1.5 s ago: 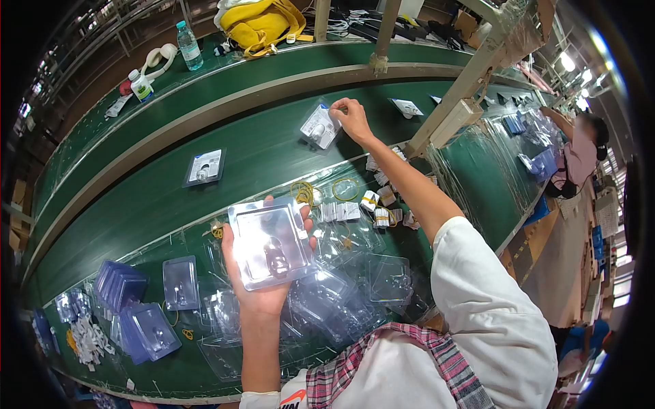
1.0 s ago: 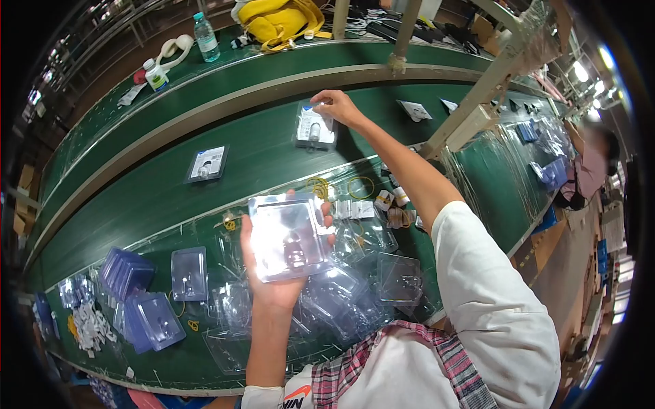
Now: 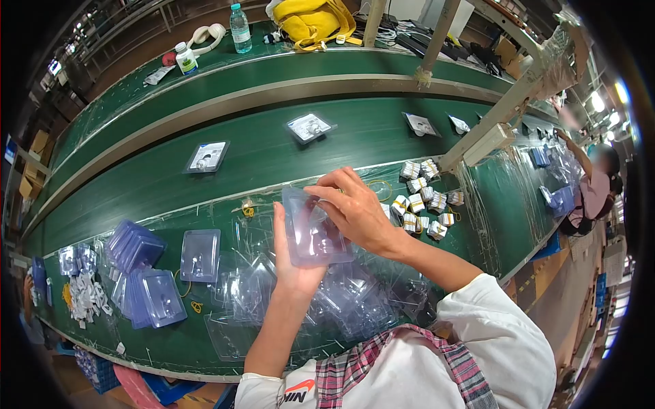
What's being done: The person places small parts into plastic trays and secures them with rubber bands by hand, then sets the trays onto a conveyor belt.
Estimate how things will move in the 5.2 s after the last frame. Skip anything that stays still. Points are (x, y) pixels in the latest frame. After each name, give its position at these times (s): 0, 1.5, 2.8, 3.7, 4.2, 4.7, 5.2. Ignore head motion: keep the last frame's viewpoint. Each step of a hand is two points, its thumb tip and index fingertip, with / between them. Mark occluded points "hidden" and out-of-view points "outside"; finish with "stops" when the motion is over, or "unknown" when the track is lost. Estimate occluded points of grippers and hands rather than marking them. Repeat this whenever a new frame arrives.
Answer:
first stack of clear plastic trays (dwindling to one): (317, 227) (322, 225) (336, 237) (321, 226) (319, 227) (328, 238) (329, 237)
clear plastic tray cover: hidden (396, 125) (273, 146) stops
clear plastic tray cover: hidden hidden hidden (419, 120) (347, 134) stops
left hand: (272, 205)/(311, 195) (283, 200)/(331, 188) (292, 213)/(336, 203) (279, 199)/(331, 190) (277, 201)/(330, 190) (286, 209)/(330, 198) (284, 207)/(334, 201)
right hand: (323, 205)/(315, 190) (385, 110)/(383, 109) (350, 200)/(351, 198) (399, 109)/(396, 109) (389, 101)/(388, 98) (332, 203)/(312, 187) (331, 199)/(329, 194)

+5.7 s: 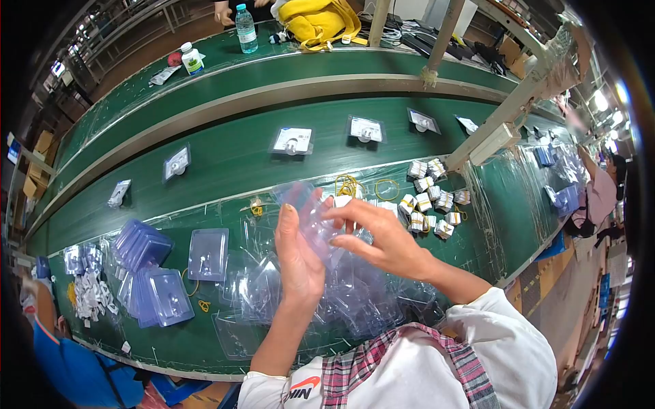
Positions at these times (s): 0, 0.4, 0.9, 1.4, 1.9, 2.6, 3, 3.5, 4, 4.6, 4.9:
first stack of clear plastic trays (dwindling to one): (305, 220) (285, 219) (306, 221) (313, 221) (323, 234) (337, 235) (335, 232) (335, 236) (334, 241) (327, 245) (328, 248)
clear plastic tray cover: (315, 210) (349, 180) (407, 116) (389, 121) stops
left hand: (284, 207)/(300, 189) (260, 212)/(275, 187) (275, 205)/(298, 185) (275, 203)/(312, 183) (291, 205)/(333, 197) (302, 204)/(345, 198) (298, 198)/(347, 194) (298, 205)/(347, 198) (298, 206)/(353, 200) (290, 207)/(333, 188) (292, 209)/(336, 189)
right hand: (336, 242)/(330, 218) (366, 212)/(355, 196) (413, 116)/(420, 120) (397, 123)/(400, 119) (340, 208)/(331, 183) (354, 220)/(351, 189) (353, 205)/(350, 176) (353, 211)/(343, 189) (341, 212)/(346, 207) (343, 227)/(334, 200) (346, 226)/(346, 211)

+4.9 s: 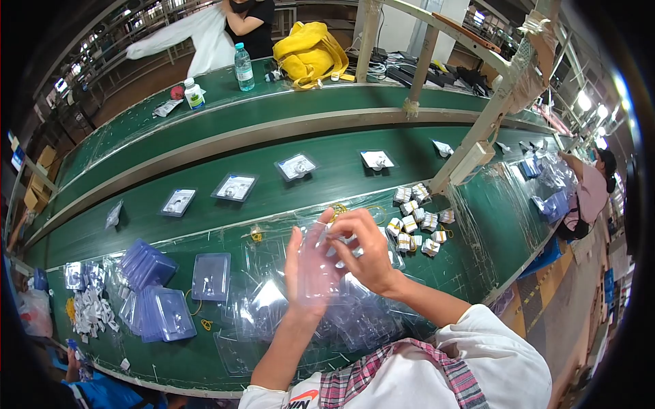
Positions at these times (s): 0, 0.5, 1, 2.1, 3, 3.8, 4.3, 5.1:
first stack of clear plastic trays (dwindling to one): (320, 262) (318, 253) (285, 260) (294, 253) (282, 250) (283, 252) (282, 250) (268, 276)
clear plastic tray cover: hidden hidden hidden hidden (286, 247) (380, 149) (364, 156) (256, 221)
left hand: (288, 229)/(326, 212) (297, 231)/(324, 214) (254, 235)/(271, 214) (262, 225)/(301, 212) (269, 227)/(279, 211) (262, 226)/(278, 209) (262, 229)/(282, 208) (273, 270)/(259, 234)
right hand: (334, 243)/(334, 230) (337, 221)/(336, 206) (321, 272)/(316, 259) (299, 220)/(289, 209) (310, 243)/(307, 229) (388, 150)/(394, 150) (365, 159)/(373, 152) (308, 305)/(306, 286)

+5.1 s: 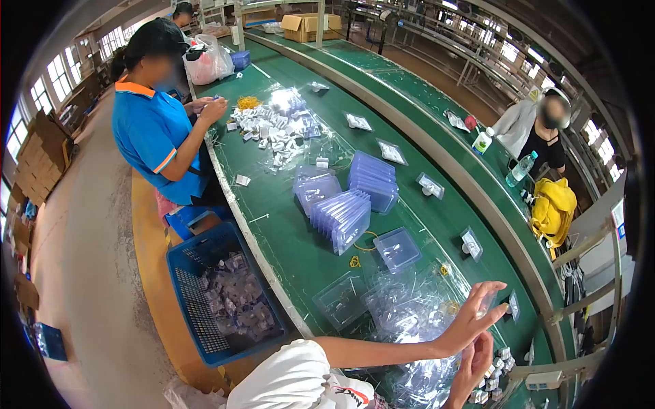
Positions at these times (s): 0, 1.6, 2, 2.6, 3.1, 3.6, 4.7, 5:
first stack of clear plastic trays (dwindling to one): (483, 307) hidden (485, 348) (489, 352) (489, 355) (497, 360) (561, 309) (533, 294)

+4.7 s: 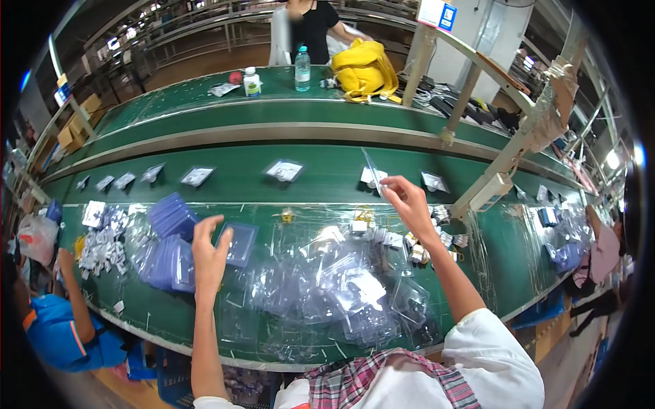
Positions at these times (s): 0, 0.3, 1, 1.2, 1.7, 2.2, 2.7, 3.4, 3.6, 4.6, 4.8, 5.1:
first stack of clear plastic trays (dwindling to one): (372, 172) (363, 167) (334, 168) (320, 159) stops
second stack of clear plastic trays: (237, 244) (237, 244) (235, 235) (216, 210) (311, 221) (328, 220) (329, 224) (309, 215) (309, 214) (333, 222) (327, 222) (320, 220)
clear plastic tray cover: hidden hidden hidden hidden hidden hidden (338, 153) (352, 156) (326, 155) stops
left hand: (229, 232)/(219, 218) (258, 243)/(228, 222) (252, 234)/(227, 215) (228, 198)/(212, 186) (282, 197)/(318, 196) (300, 200)/(326, 195) (302, 201)/(330, 197) (283, 192)/(317, 185) (283, 191)/(318, 185) (306, 198)/(328, 195) (299, 199)/(325, 197) (300, 196)/(324, 195)
right hand: (385, 193)/(384, 185) (371, 173)/(378, 172) (348, 179)/(355, 170) (341, 179)/(342, 166) (323, 200)/(319, 184) (335, 202)/(334, 192) (362, 175)/(362, 178) (367, 162)/(366, 160) (367, 158)/(368, 153) (328, 198)/(331, 197) (331, 192)/(333, 194) (326, 191)/(328, 187)

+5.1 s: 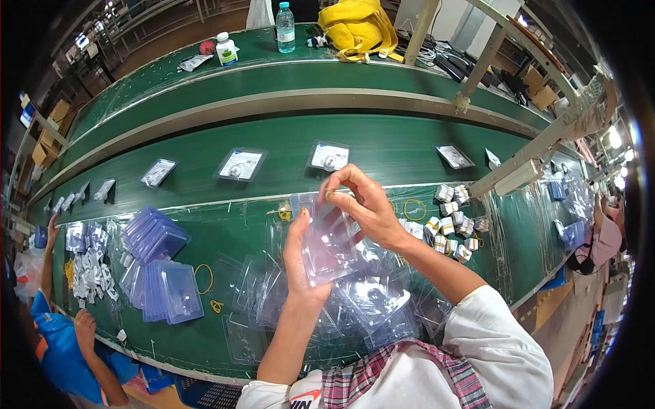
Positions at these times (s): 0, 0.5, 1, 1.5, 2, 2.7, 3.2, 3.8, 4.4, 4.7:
second stack of clear plastic trays: (325, 237) (296, 233) (312, 229) (316, 229) (320, 230) (355, 243) (355, 249) (364, 249) (332, 239) (336, 240)
clear plastic tray cover: hidden (313, 218) (441, 148) (426, 154) (416, 155) (410, 157) stops
clear plastic tray cover: hidden hidden hidden hidden hidden hidden hidden hidden (362, 223) (431, 147)
left hand: (295, 210)/(327, 200) (275, 216)/(286, 194) (265, 209)/(303, 185) (266, 208)/(312, 185) (269, 206)/(315, 185) (307, 208)/(356, 207) (311, 214)/(359, 213) (328, 216)/(368, 210) (305, 213)/(320, 198) (315, 213)/(329, 195)
right hand: (331, 196)/(333, 189) (337, 250)/(331, 227) (447, 154)/(449, 149) (431, 156)/(430, 151) (423, 163)/(423, 158) (359, 212)/(345, 192) (359, 223)/(359, 211) (365, 215)/(367, 208) (383, 236)/(379, 222) (435, 153)/(445, 153)

